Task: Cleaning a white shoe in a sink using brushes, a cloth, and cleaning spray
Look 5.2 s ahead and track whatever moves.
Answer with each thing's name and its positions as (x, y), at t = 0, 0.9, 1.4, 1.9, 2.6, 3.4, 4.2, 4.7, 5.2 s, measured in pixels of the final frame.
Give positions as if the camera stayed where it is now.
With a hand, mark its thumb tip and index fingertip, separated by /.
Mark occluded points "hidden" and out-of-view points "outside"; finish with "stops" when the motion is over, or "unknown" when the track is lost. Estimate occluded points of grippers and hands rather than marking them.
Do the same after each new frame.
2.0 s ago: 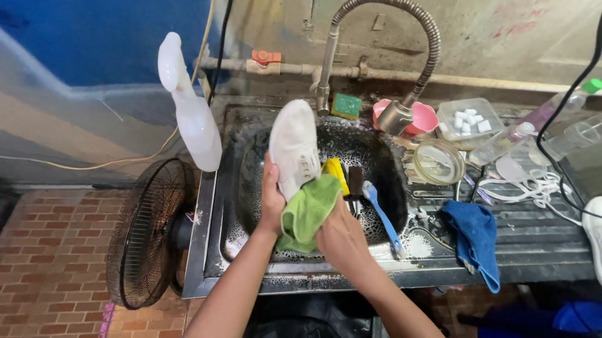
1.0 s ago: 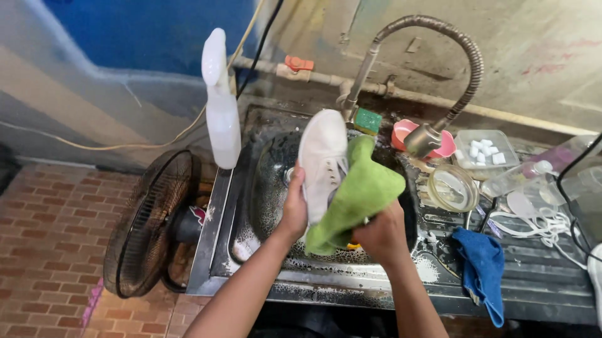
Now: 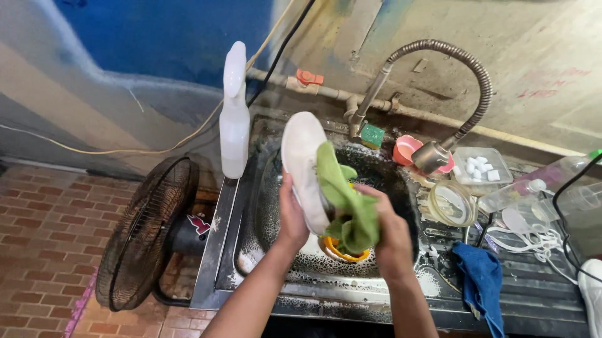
white canvas shoe: (303, 169) (332, 181) (336, 179) (338, 182) (351, 212) (343, 175) (330, 170) (357, 173) (342, 182)
green cloth: (346, 202) (344, 225) (355, 208) (393, 218) (360, 173) (389, 214) (388, 215) (337, 215) (510, 307)
left hand: (292, 176)/(297, 151) (316, 183)/(318, 160) (323, 180)/(324, 155) (317, 182)/(320, 159) (341, 199)/(348, 170) (323, 178)/(328, 156) (314, 176)/(304, 158) (354, 199)/(337, 167) (331, 189)/(329, 172)
right hand: (378, 206)/(351, 190) (357, 218)/(352, 213) (351, 195)/(360, 197) (438, 203)/(462, 187) (404, 181)/(385, 165) (420, 235)/(443, 213) (413, 239)/(416, 219) (391, 248)/(380, 233) (580, 308)/(596, 314)

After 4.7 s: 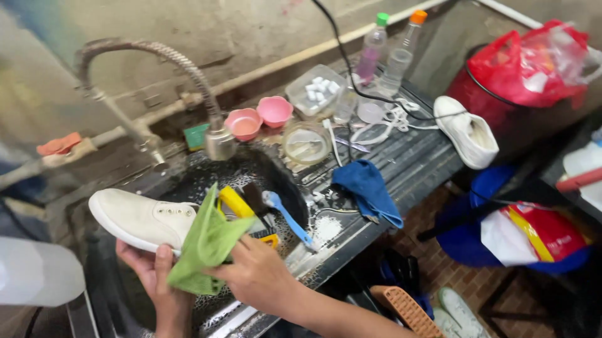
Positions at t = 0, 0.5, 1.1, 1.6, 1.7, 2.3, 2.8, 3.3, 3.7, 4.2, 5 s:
white canvas shoe: (150, 220) (163, 227) (170, 244) (152, 254) (152, 256) (168, 246) (196, 226) (167, 262) (181, 262) (179, 265) (188, 256)
green cloth: (207, 244) (402, 189) (407, 165) stops
left hand: (163, 249)/(127, 230) (152, 246)/(138, 232) (165, 270)/(136, 230) (155, 270)/(146, 246) (154, 271)/(150, 246) (157, 265)/(150, 255) (158, 307)/(181, 314) (174, 302)/(151, 278) (194, 289)/(184, 274) (181, 290)/(184, 275) (185, 284)/(193, 263)
right hand: (229, 262)/(199, 264) (410, 173)/(426, 167) (219, 240)/(212, 232) (186, 263)/(207, 253) (188, 266)/(206, 255) (197, 279)/(200, 262) (220, 231)/(233, 239) (205, 283)/(201, 261) (214, 287)/(205, 268) (213, 289)/(203, 277) (225, 281)/(188, 291)

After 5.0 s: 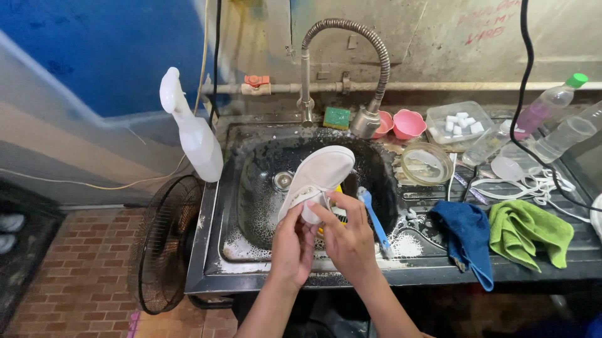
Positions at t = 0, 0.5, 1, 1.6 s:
white canvas shoe: (315, 184) (309, 186) (304, 179) (294, 181)
left hand: (300, 203)/(310, 194) (300, 206)/(304, 194) (287, 202)/(293, 190) (274, 206)/(281, 189)
right hand: (331, 216)/(312, 203) (330, 218)/(314, 203) (331, 221)/(339, 223) (416, 214)/(409, 228)

